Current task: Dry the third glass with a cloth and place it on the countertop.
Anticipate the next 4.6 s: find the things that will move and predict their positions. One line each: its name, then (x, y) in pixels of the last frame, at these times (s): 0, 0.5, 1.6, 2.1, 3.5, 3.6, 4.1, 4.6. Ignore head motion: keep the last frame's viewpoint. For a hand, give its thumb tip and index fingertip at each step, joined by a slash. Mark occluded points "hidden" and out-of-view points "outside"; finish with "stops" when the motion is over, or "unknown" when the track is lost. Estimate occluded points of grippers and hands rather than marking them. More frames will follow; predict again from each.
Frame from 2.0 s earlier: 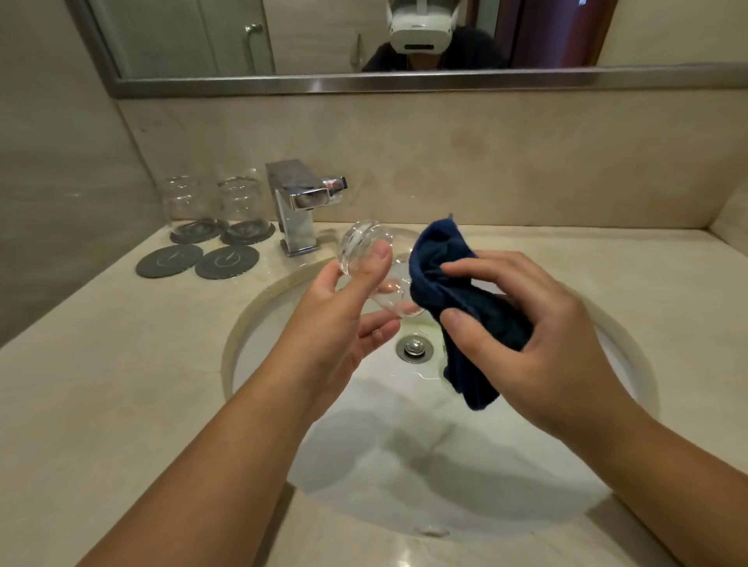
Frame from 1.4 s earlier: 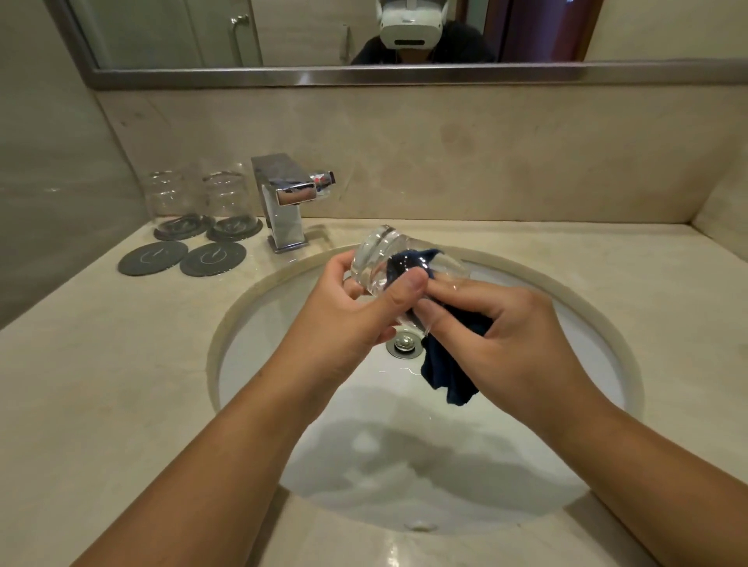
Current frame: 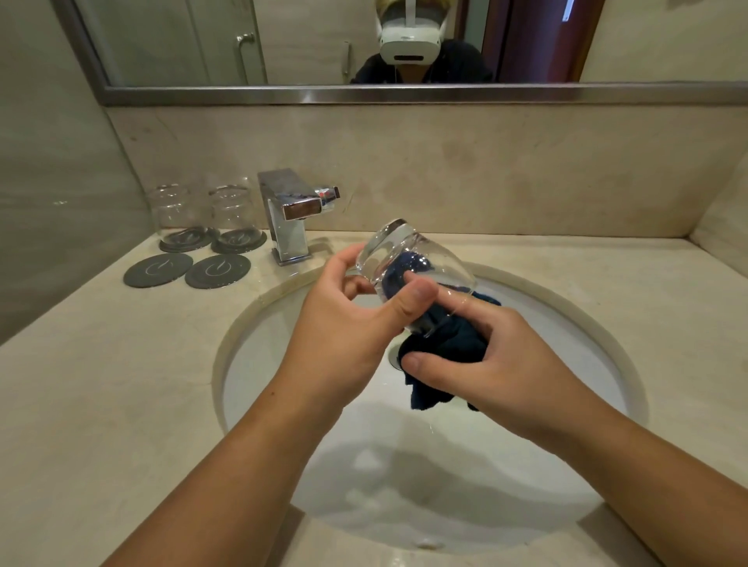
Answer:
clear drinking glass: (414, 272) (426, 273) (432, 280) (435, 283) (438, 277) (431, 281) (437, 270) (432, 278)
dark blue cloth: (439, 337) (454, 334) (459, 337) (461, 338) (464, 336) (456, 338) (465, 331) (466, 336)
left hand: (433, 288)/(389, 245) (450, 306)/(404, 243) (451, 307)/(401, 232) (448, 323)/(397, 232) (441, 303)/(397, 225) (460, 297)/(408, 239) (447, 312)/(389, 217) (454, 319)/(391, 235)
right hand: (414, 356)/(401, 279) (421, 344)/(408, 278) (416, 351)/(412, 281) (418, 353)/(411, 283) (428, 345)/(413, 280) (412, 360)/(408, 286) (434, 348)/(419, 272) (430, 360)/(411, 280)

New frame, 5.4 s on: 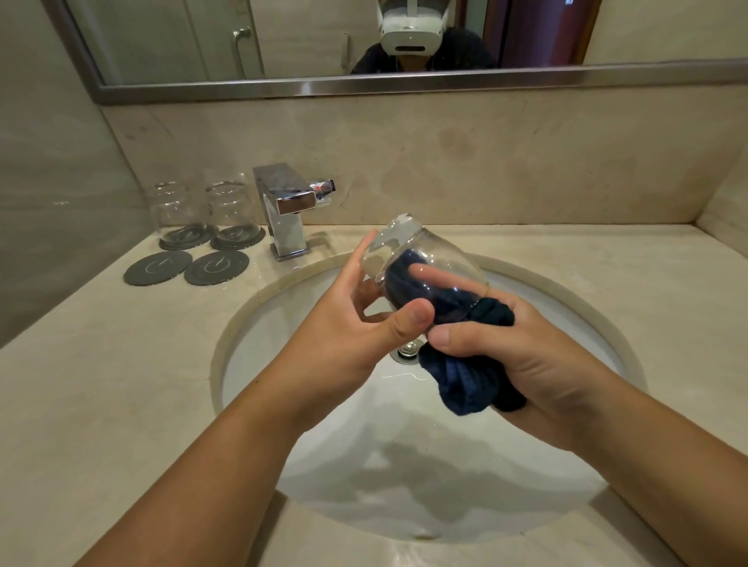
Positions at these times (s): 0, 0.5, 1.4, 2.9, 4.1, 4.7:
dark blue cloth: (460, 327) (449, 339) (444, 332) (459, 338) (468, 343) (460, 346)
left hand: (446, 314)/(388, 245) (425, 293)/(402, 256) (434, 291)/(394, 243) (423, 293)/(400, 243) (443, 319)/(395, 254) (442, 301)/(409, 271)
right hand: (423, 350)/(406, 274) (411, 349)/(390, 294) (409, 343)/(399, 271) (426, 348)/(399, 284) (438, 352)/(400, 280) (430, 348)/(389, 291)

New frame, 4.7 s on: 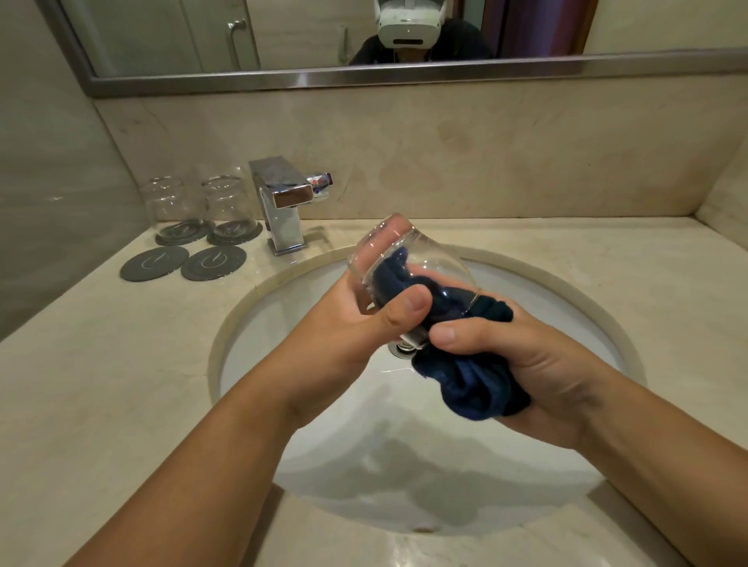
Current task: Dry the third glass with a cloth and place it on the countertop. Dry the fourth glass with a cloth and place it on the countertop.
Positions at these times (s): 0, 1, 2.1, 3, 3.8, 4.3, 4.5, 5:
clear drinking glass: (411, 274) (405, 269) (269, 292) (134, 246) (156, 241) (142, 234) stops
dark blue cloth: (458, 339) (466, 330) (360, 289) (219, 279) (230, 282) (255, 269) (311, 274) (476, 276)
left hand: (440, 294)/(407, 265) (409, 279)/(425, 280) (270, 286)/(250, 270) (147, 251)/(93, 222) (170, 242)/(115, 214) (143, 230)/(91, 201) (178, 249)/(149, 213) (432, 333)/(402, 277)
right hand: (429, 341)/(387, 284) (458, 319)/(393, 274) (347, 296)/(329, 220) (218, 299)/(194, 262) (230, 298)/(208, 265) (256, 287)/(232, 248) (310, 291)/(285, 249) (473, 290)/(462, 253)

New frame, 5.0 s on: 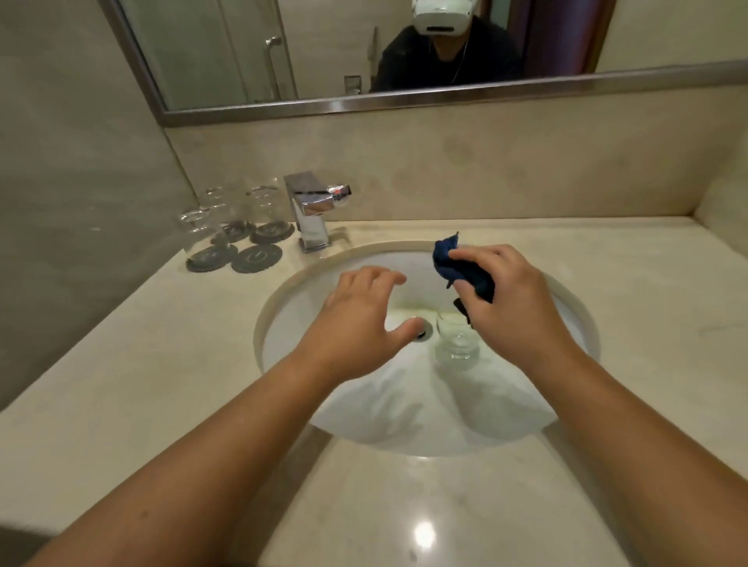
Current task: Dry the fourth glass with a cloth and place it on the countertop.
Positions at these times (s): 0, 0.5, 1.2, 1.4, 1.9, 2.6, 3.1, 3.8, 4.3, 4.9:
clear drinking glass: (457, 336) (457, 331) (422, 313) (414, 316) (421, 302) (396, 306) (402, 291) (397, 292) (409, 306) (421, 295)
dark blue cloth: (462, 271) (491, 268) (473, 274) (458, 291) (465, 289) (463, 278) (461, 286) (454, 275) (433, 281) (457, 290)
left hand: (423, 316)/(403, 271) (468, 345)/(435, 301) (430, 298)/(429, 299) (426, 294)/(408, 302) (442, 334)/(408, 287) (419, 314)/(398, 285) (413, 283)/(403, 273) (428, 303)/(404, 263) (436, 320)/(417, 281) (442, 325)/(429, 270)
right hand: (459, 282)/(451, 252) (495, 259)/(491, 237) (480, 258)/(474, 237) (454, 272)/(447, 255) (435, 274)/(453, 253) (466, 265)/(458, 244) (463, 262)/(453, 249) (460, 261)/(449, 238) (435, 281)/(421, 260) (451, 268)/(438, 257)

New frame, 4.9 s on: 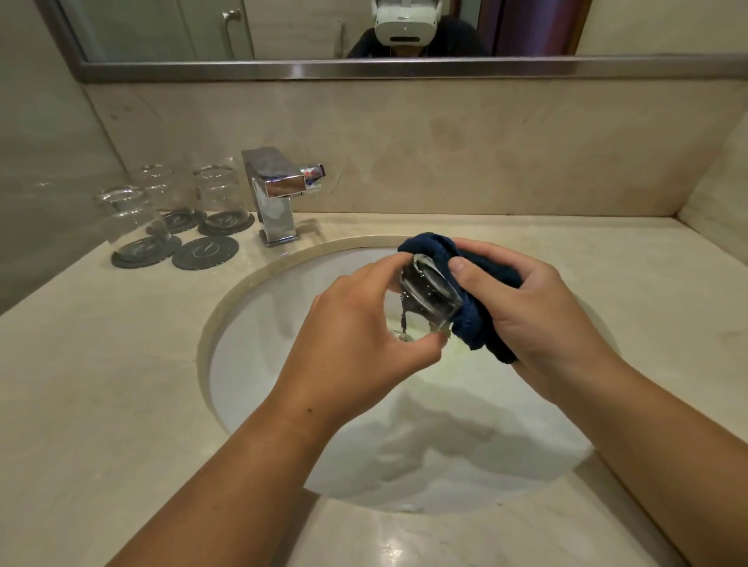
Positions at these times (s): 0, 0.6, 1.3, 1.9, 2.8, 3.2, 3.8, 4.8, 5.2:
clear drinking glass: (421, 297) (379, 286) (379, 271) (388, 274) (394, 255) (402, 262) (405, 254) (395, 260) (409, 256)
dark blue cloth: (464, 290) (442, 300) (438, 299) (449, 299) (455, 291) (462, 290) (461, 291) (453, 291) (467, 292)
left hand: (447, 334)/(428, 265) (409, 282)/(397, 260) (401, 270)/(402, 252) (407, 273)/(376, 241) (417, 264)/(398, 243) (408, 267)/(380, 237) (406, 254)/(391, 222) (421, 265)/(389, 241) (407, 252)/(404, 238)
right hand: (455, 264)/(441, 249) (437, 273)/(430, 237) (433, 274)/(417, 229) (438, 270)/(431, 227) (447, 261)/(440, 217) (452, 258)/(444, 213) (454, 257)/(445, 220) (442, 264)/(438, 216) (456, 255)/(447, 218)

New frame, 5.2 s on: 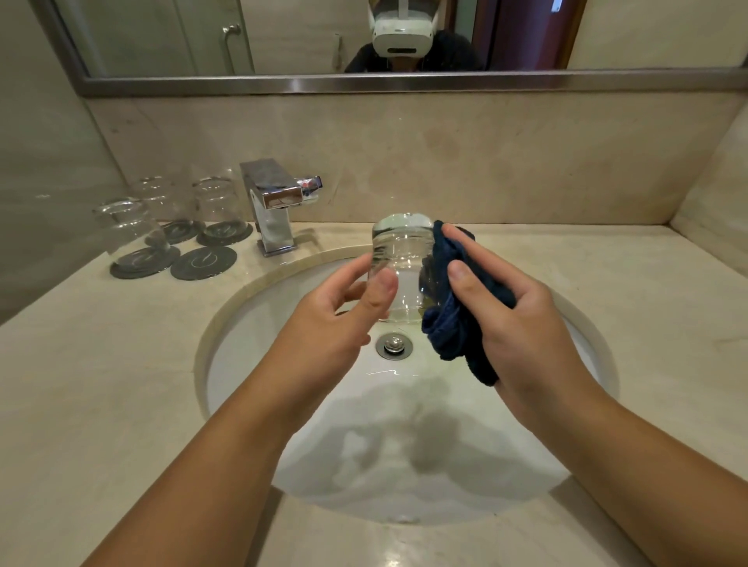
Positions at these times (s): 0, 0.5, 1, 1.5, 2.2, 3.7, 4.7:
left hand: (401, 264)/(399, 249) (392, 267)/(384, 249) (402, 278)/(378, 247) (398, 265)/(384, 245) (389, 272)/(378, 259) (396, 273)/(381, 258) (405, 278)/(376, 262)
right hand: (450, 265)/(441, 229) (456, 260)/(440, 223) (452, 266)/(447, 218) (460, 257)/(453, 217) (444, 267)/(435, 220) (456, 263)/(449, 223) (446, 267)/(440, 222)

